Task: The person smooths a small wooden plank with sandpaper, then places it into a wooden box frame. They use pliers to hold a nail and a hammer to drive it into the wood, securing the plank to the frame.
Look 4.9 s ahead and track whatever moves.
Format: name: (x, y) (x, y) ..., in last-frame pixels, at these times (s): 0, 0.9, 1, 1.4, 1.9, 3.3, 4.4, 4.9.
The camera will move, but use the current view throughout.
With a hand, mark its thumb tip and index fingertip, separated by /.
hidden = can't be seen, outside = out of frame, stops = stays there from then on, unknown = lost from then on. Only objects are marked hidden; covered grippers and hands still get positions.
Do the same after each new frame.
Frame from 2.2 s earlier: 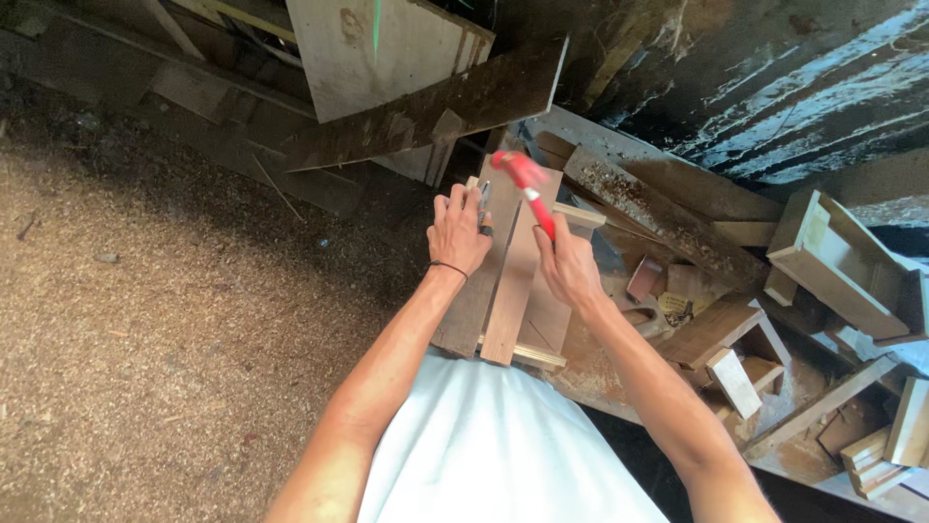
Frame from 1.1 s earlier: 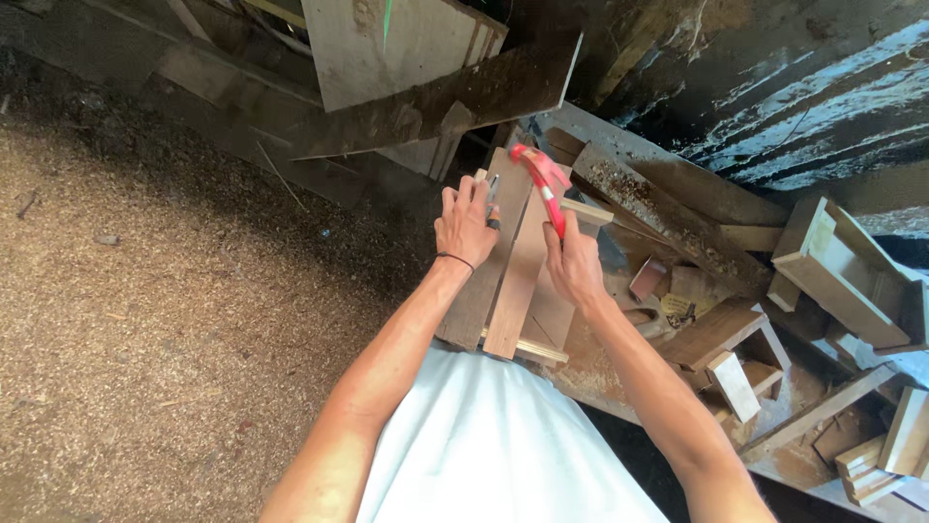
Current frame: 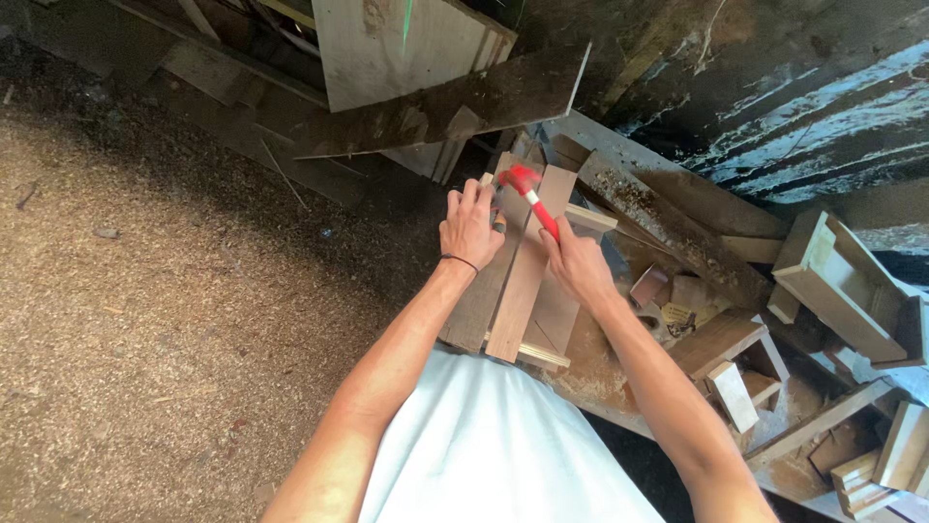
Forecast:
red claw hammer: (533, 199) (550, 190) (530, 200) (580, 185) (668, 241) (875, 461) stops
pliers with orange and black handles: (496, 212) (493, 203) (492, 211) (490, 211) (521, 229) (759, 359) (830, 437) (850, 417)
left hand: (498, 224)/(490, 197) (499, 213)/(488, 196) (498, 217)/(489, 194) (501, 220)/(481, 194) (544, 209)/(529, 199) (769, 372)/(761, 357) (839, 449)/(826, 431) (861, 430)/(850, 415)
right hand: (546, 229)/(556, 226) (548, 228)/(555, 223) (543, 230)/(552, 227) (578, 225)/(585, 225) (648, 276)/(653, 283) (838, 476)/(848, 488) stops

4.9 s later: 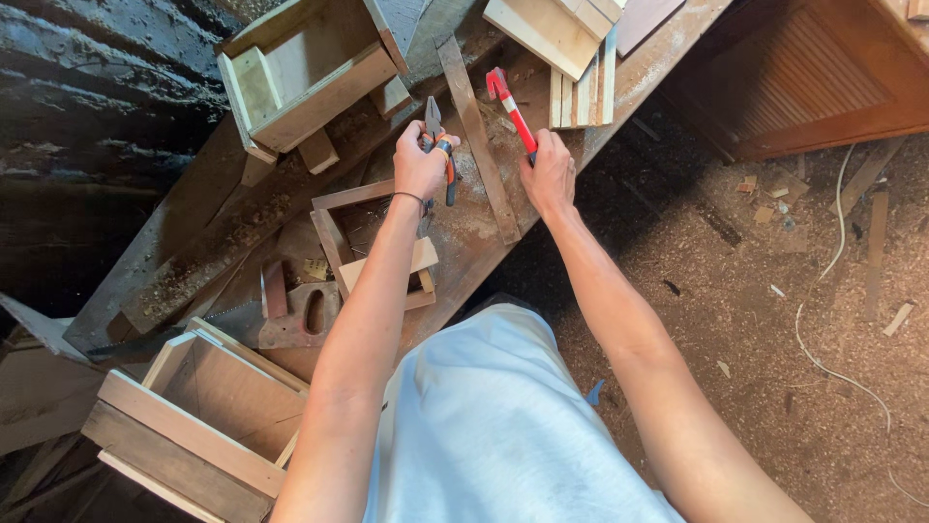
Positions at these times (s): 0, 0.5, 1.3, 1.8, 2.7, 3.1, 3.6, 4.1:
red claw hammer: (511, 109) (503, 114) (195, 262) (60, 417) (7, 415) (30, 442) (32, 438) (37, 428)
pliers with orange and black handles: (438, 144) (432, 155) (224, 321) (129, 449) (171, 443) (164, 441) (168, 432) (171, 435)
small metal nail: hidden hidden (235, 299) (126, 429) (72, 443) (87, 454) (88, 453) (92, 447)
left hand: (454, 139)/(439, 139) (456, 153)/(432, 151) (241, 296)/(221, 312) (131, 422)/(123, 437) (177, 449)/(167, 427) (178, 450)/(161, 430) (187, 439)/(167, 428) (179, 440)/(165, 428)
right hand: (524, 157)/(536, 145) (518, 161)/(526, 151) (233, 306)/(245, 296) (123, 436)/(109, 429) (77, 444)/(67, 431) (98, 451)/(79, 447) (101, 448)/(83, 444) (103, 443)/(83, 433)

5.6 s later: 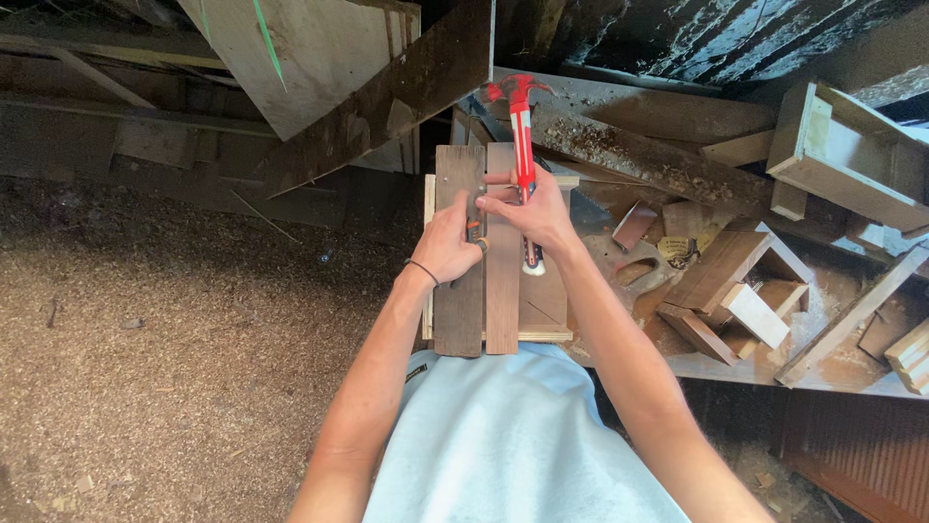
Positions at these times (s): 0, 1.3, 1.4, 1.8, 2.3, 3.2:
red claw hammer: (523, 145) (523, 180) (521, 183) (516, 191) (509, 196) (503, 196)
small metal nail: (480, 190) (467, 174) (469, 175) (472, 177) (470, 181) (465, 186)
left hand: (480, 242)/(469, 205) (471, 217)/(461, 183) (471, 218)/(461, 185) (471, 222)/(463, 189) (469, 225)/(463, 189) (472, 216)/(461, 191)
right hand: (485, 199)/(514, 185) (535, 217)/(544, 219) (533, 218)/(544, 221) (526, 225)/(537, 223) stops

